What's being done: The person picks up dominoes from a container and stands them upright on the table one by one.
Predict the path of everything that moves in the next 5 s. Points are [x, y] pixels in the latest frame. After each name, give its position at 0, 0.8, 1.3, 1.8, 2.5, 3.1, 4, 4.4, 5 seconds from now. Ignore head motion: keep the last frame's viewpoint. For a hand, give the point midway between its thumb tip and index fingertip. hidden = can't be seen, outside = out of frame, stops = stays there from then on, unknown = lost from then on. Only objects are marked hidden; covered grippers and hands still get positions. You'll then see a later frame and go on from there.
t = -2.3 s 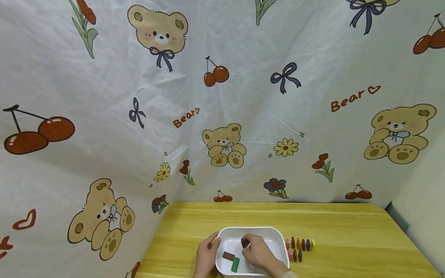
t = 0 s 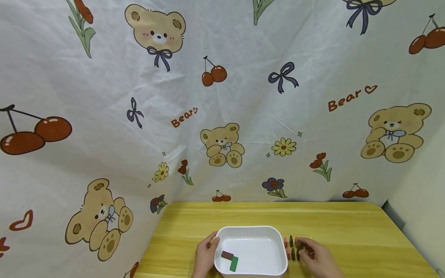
dark brown domino: [298, 245] [305, 254] stops
right hand: [301, 248] [308, 257] [306, 257] [307, 257] [311, 255] [272, 250] [240, 257] [237, 262] [236, 269]

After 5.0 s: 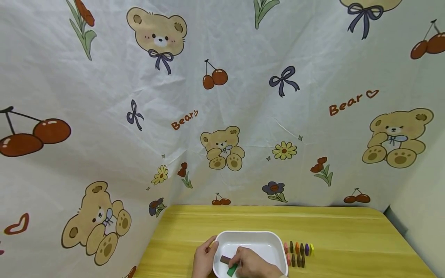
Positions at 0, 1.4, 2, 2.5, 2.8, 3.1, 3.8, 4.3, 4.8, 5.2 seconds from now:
green domino: [232, 269] [235, 268] [242, 257] [254, 254] [260, 256] [269, 255] [288, 258] [301, 257] [308, 258] [308, 260]
right hand: [235, 274] [236, 272] [242, 261] [256, 258] [262, 261] [271, 260] [291, 261] [303, 259] [309, 261] [310, 264]

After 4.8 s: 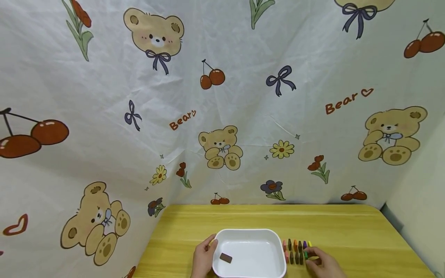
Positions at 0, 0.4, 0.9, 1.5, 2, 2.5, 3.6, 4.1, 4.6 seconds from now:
right hand: [307, 259] [308, 261] [309, 260] [309, 256] [286, 248] [263, 249] [244, 253] [236, 254] [229, 257]

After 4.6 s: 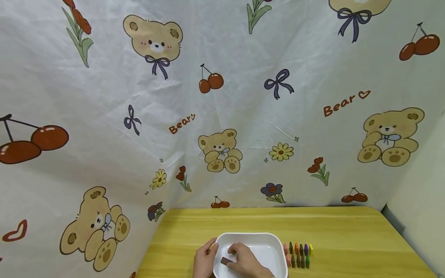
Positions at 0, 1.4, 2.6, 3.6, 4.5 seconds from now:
reddish-brown domino: [227, 262] [228, 257] [241, 250] [270, 252] [298, 251]
right hand: [230, 260] [228, 264] [240, 255] [270, 257] [298, 255]

